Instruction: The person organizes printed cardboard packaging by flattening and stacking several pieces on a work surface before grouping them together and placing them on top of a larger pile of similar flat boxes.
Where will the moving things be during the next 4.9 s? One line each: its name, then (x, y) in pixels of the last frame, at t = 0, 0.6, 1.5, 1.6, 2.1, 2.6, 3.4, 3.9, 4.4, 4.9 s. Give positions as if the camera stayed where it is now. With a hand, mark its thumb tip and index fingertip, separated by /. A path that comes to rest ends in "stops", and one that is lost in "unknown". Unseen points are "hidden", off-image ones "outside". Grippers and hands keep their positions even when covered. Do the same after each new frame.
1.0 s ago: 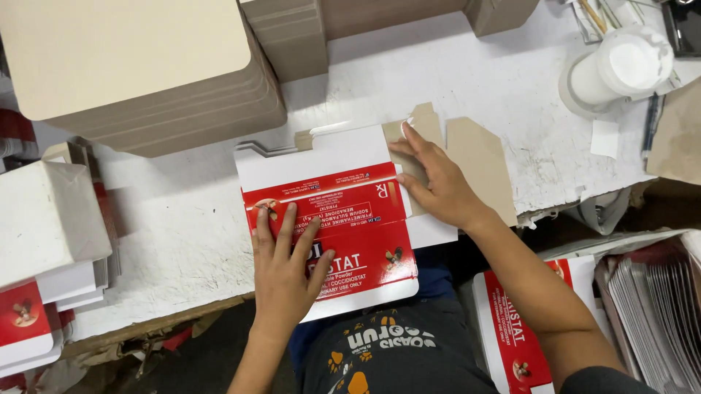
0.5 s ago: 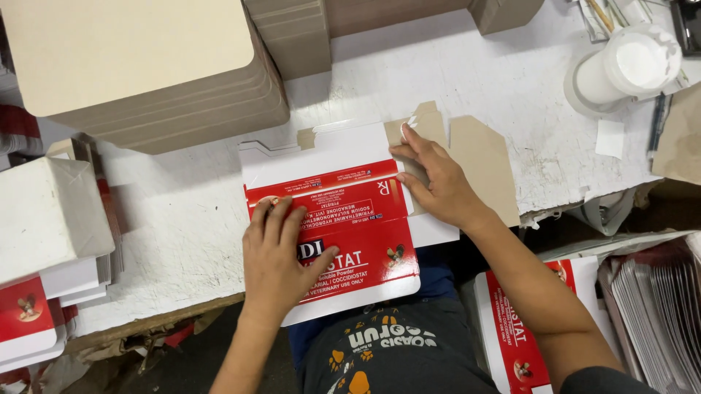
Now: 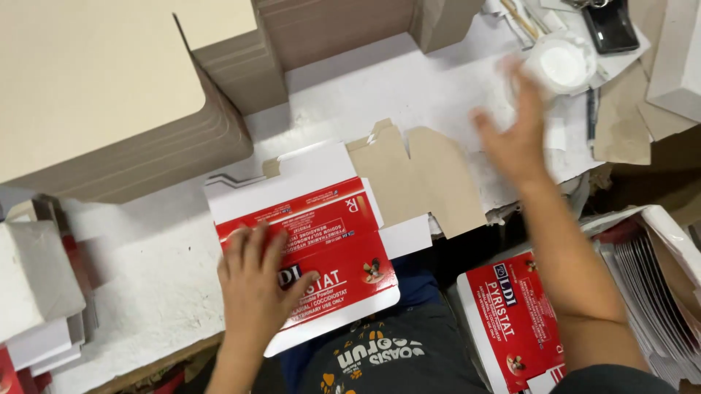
red and white printed carton: (323, 235) (319, 228) (319, 230) (317, 229) (317, 230) (314, 231) (311, 231) (310, 231) (313, 239) (307, 241)
red and white printed carton: (109, 71) (109, 71) (109, 71) (109, 71) (109, 71) (109, 71) (109, 71) (109, 71) (109, 71) (144, 7)
left hand: (317, 284)/(280, 239) (346, 321)/(328, 253) (341, 321)/(316, 264) (341, 320)/(317, 263) (343, 321)/(316, 262) (337, 320)/(315, 262) (340, 318)/(316, 263) (342, 323)/(316, 264) (387, 240)/(370, 200) (383, 243)/(368, 205)
right hand: (476, 113)/(509, 67) (520, 98)/(557, 66) (381, 186)/(366, 173) (386, 188)/(371, 181) (396, 213)/(374, 206) (429, 192)/(446, 136) (383, 204)/(388, 159) (382, 201)/(388, 156) (385, 198)/(394, 153) (234, 43)/outside

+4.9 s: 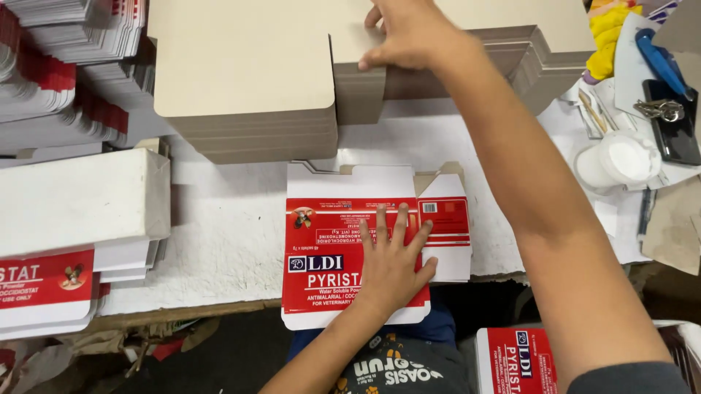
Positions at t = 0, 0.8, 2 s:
red and white printed carton: (367, 241) (332, 192) hidden
red and white printed carton: (323, 22) (345, 246) (391, 226)
left hand: (433, 260)/(428, 222) (440, 254)/(435, 247) (357, 262)/(341, 227)
right hand: (361, 61)/(372, 12) (450, 226)/(451, 189) (437, 214)/(468, 163)

